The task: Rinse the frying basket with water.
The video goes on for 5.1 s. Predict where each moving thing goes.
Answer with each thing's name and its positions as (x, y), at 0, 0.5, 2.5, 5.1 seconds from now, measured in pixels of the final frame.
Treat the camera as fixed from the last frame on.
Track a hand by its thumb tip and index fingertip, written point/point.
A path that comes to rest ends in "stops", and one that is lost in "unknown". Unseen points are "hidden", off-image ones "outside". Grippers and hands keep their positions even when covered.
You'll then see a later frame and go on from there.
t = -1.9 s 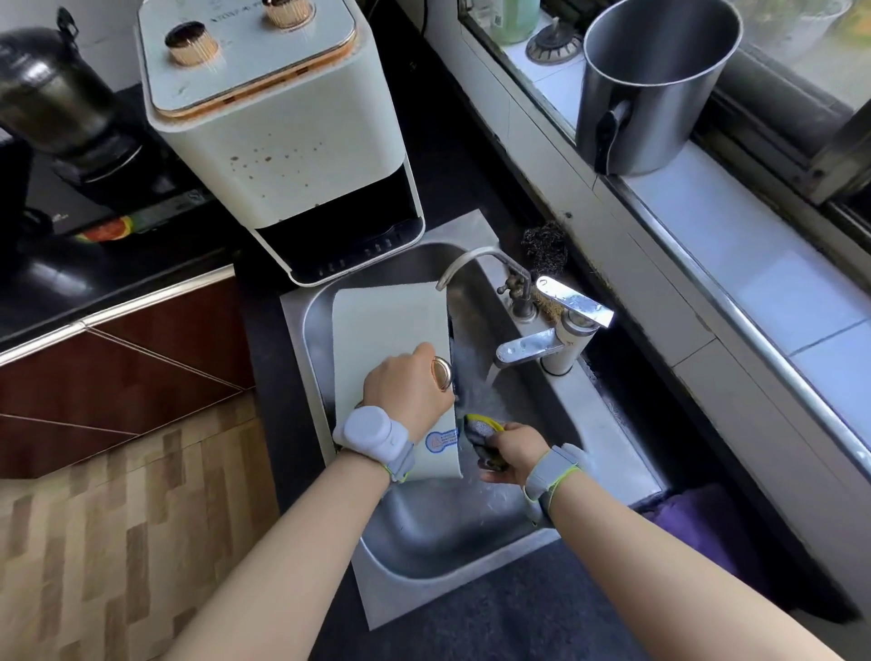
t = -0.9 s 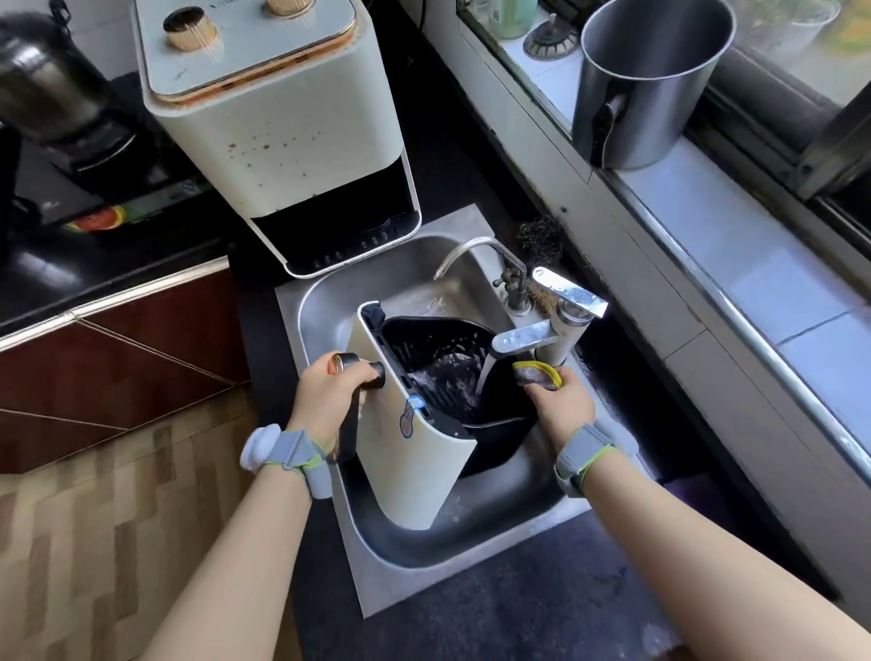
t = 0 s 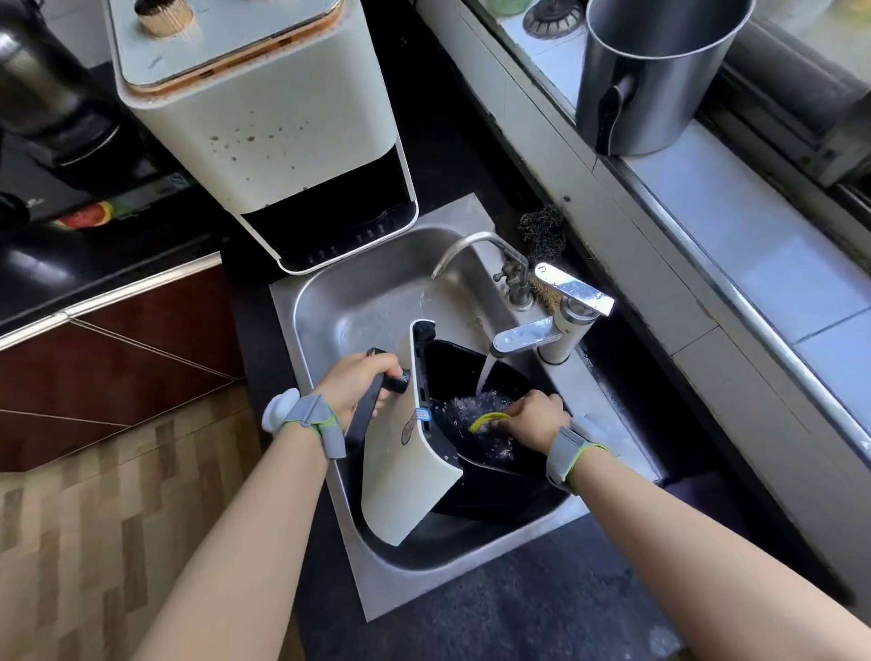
black air fryer basket with white front: (456, 429) (443, 421) (445, 413) (443, 413)
round gray sponge with yellow trim: (490, 424) (480, 468) (426, 456) (447, 449)
left hand: (399, 373)/(388, 376) (388, 379)/(380, 375) (369, 381)/(368, 378) (366, 395)/(353, 397)
right hand: (489, 419)/(504, 424) (485, 492)/(486, 484) (398, 434)/(402, 431) (448, 462)/(452, 461)

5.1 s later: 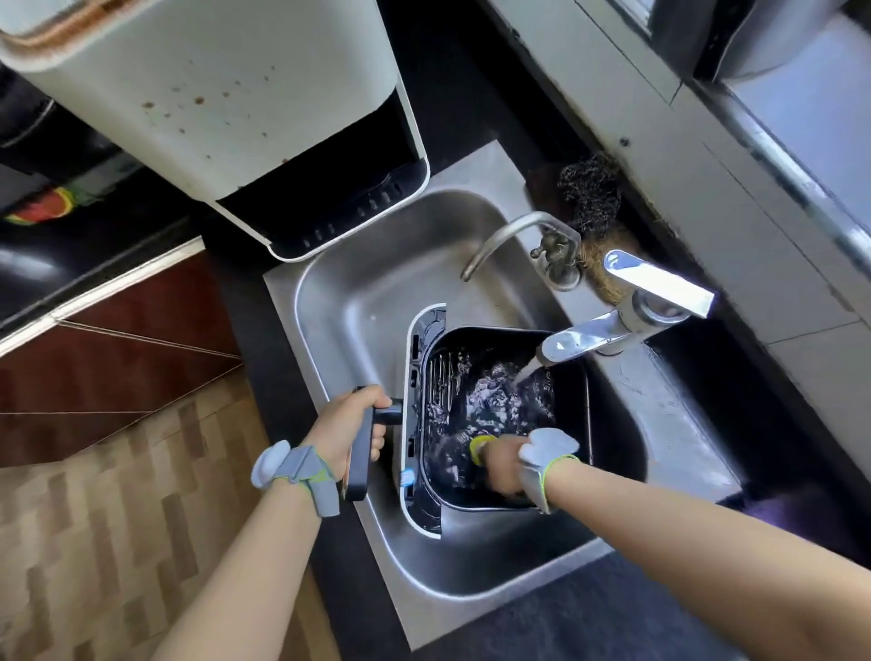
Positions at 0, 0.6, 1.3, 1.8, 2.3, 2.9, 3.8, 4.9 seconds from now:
black air fryer basket with white front: (479, 420) (482, 421) (485, 425) (482, 427) (483, 423) (492, 429) (459, 447) (471, 474)
round gray sponge with yellow trim: (483, 450) (551, 375) (451, 457) (451, 421) (450, 413) (448, 411) hidden hidden
left hand: (388, 403)/(374, 409) (393, 411)/(375, 418) (400, 425)/(394, 422) (411, 439)/(387, 420) (405, 440)/(390, 409) (429, 467)/(413, 431) (530, 422)/(510, 388) (453, 473)/(434, 451)
right hand: (486, 466)/(488, 460) (540, 360)/(534, 356) (450, 465)/(456, 494) (404, 482)/(421, 454) (402, 468)/(419, 447) (431, 421)/(420, 427) (489, 362)/(466, 397) (413, 404)/(457, 437)

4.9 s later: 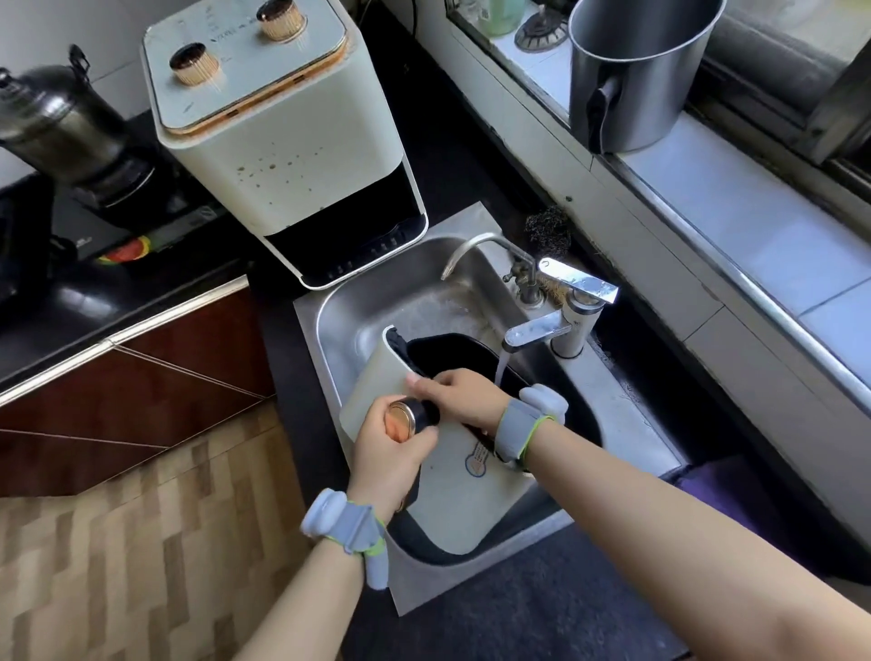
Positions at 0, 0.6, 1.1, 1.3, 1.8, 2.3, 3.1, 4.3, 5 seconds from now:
black air fryer basket with white front: (446, 429) (453, 415) (447, 410) (451, 419) (472, 421) (458, 431) (477, 419) (448, 416) (447, 408)
round gray sponge with yellow trim: hidden (501, 403) (500, 368) (499, 353) (499, 339) (419, 376) (471, 377) (464, 347) (512, 350)
left hand: (432, 427)/(418, 408) (406, 422)/(399, 418) (410, 430)/(389, 344) (438, 454)/(438, 400) (466, 461)/(456, 431) (447, 480)/(441, 441) (443, 388)/(454, 398) (425, 336)/(432, 348) (471, 328)/(432, 357)
right hand: (404, 375)/(437, 403) (435, 458)/(461, 437) (430, 430)/(465, 417) (427, 419)/(456, 405) (426, 391)/(430, 389) (403, 364)/(412, 368) (467, 393)/(446, 394) (458, 371)/(441, 350) (508, 365)/(502, 353)

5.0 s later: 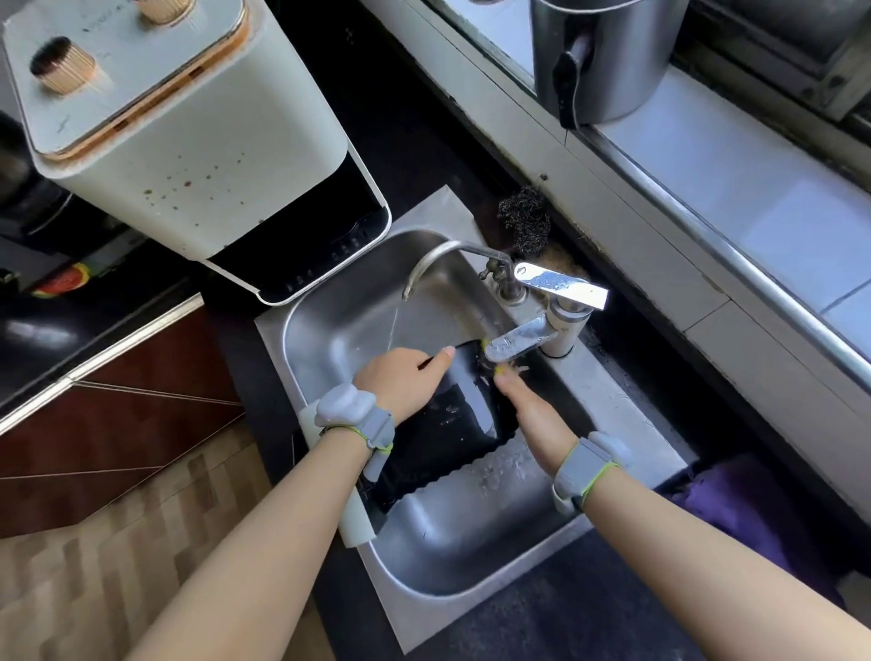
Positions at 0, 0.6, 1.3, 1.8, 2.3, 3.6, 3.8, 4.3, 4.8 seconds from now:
black air fryer basket with white front: (433, 433) (400, 443) (423, 441) (413, 433) (423, 427) (406, 449) (397, 455) (419, 445) (407, 444)
round gray sponge with yellow trim: (498, 357) (500, 444) (462, 357) (455, 409) (491, 385) (455, 387) (421, 393) (447, 362) (501, 314)
left hand: (449, 343)/(409, 382) (368, 321)/(370, 343) (340, 380)/(358, 399) (320, 383)/(336, 407) (317, 384)/(351, 395) (316, 385)/(333, 416) (304, 396)/(320, 423) (340, 387)/(343, 403) (319, 391)/(322, 396)
right hand: (495, 376)/(488, 360) (493, 375)/(465, 384) (462, 381)/(450, 353) (455, 435)/(451, 442) (484, 392)/(479, 385) (446, 386)/(454, 362) (398, 402)/(414, 357) (399, 343)/(441, 379) (500, 316)/(527, 241)

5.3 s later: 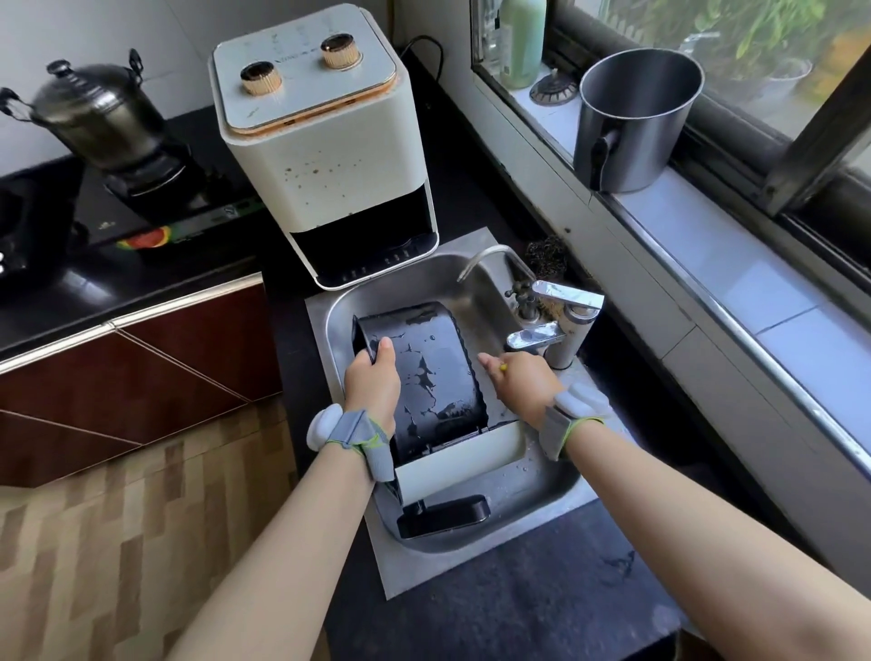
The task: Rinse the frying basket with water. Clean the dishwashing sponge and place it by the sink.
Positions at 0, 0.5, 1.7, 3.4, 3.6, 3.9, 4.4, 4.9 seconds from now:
black air fryer basket with white front: (433, 406) (428, 415) (432, 416) (364, 537) (363, 533) (369, 541) (361, 518) (361, 518)
round gray sponge with yellow trim: (504, 367) (507, 373) (531, 398) hidden (502, 516) (483, 430) (530, 395) (582, 397)
left hand: (382, 335)/(387, 365) (378, 345)/(375, 378) (375, 347)/(374, 381) (418, 430)/(421, 444) (417, 436)/(420, 457) (416, 401)/(401, 442) (500, 386)/(499, 371) (560, 384)/(554, 384)
right hand: (480, 353)/(498, 385) (483, 361)/(499, 390) (507, 405)/(517, 410) unknown

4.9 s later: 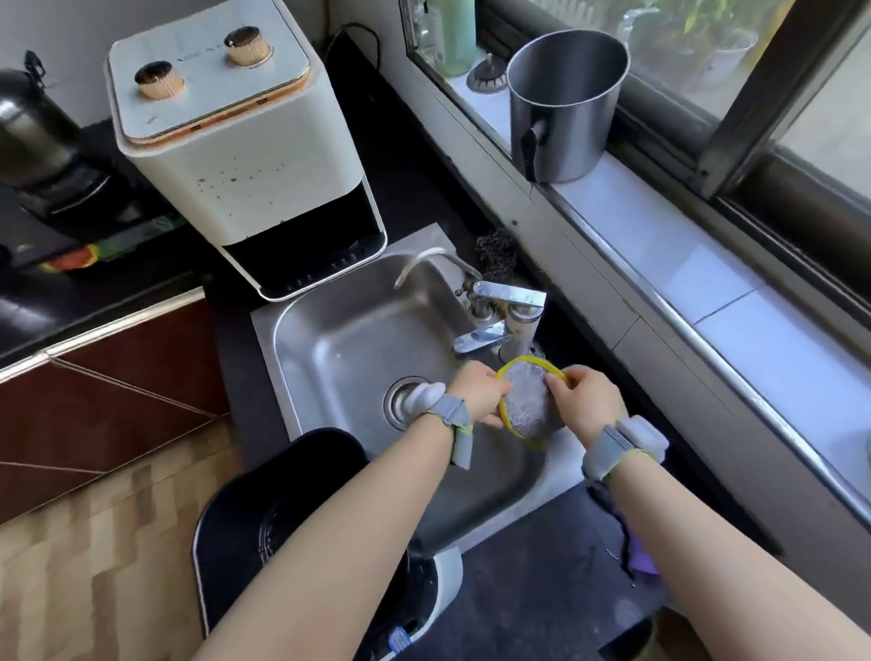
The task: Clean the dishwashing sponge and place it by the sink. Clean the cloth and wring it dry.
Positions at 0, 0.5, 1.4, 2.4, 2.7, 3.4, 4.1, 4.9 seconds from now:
round gray sponge with yellow trim: (531, 398) (548, 370) stops
purple cloth: (640, 552) (640, 552) (494, 436) (442, 374) (445, 364) (433, 374) (448, 371) (417, 358)
left hand: (509, 386)/(502, 388) (542, 384)/(538, 374) (525, 362)/(533, 376) (446, 374)/(447, 374) (451, 368)/(456, 352) (389, 348)/(389, 353) (449, 379)/(446, 384) (376, 370)/(365, 359)
right hand: (548, 373)/(551, 388) (550, 387)/(562, 356) (491, 392)/(500, 388) (464, 371)/(466, 373) (445, 371)/(430, 375) (464, 363)/(441, 377) (473, 368)/(448, 374) (446, 389)/(454, 384)

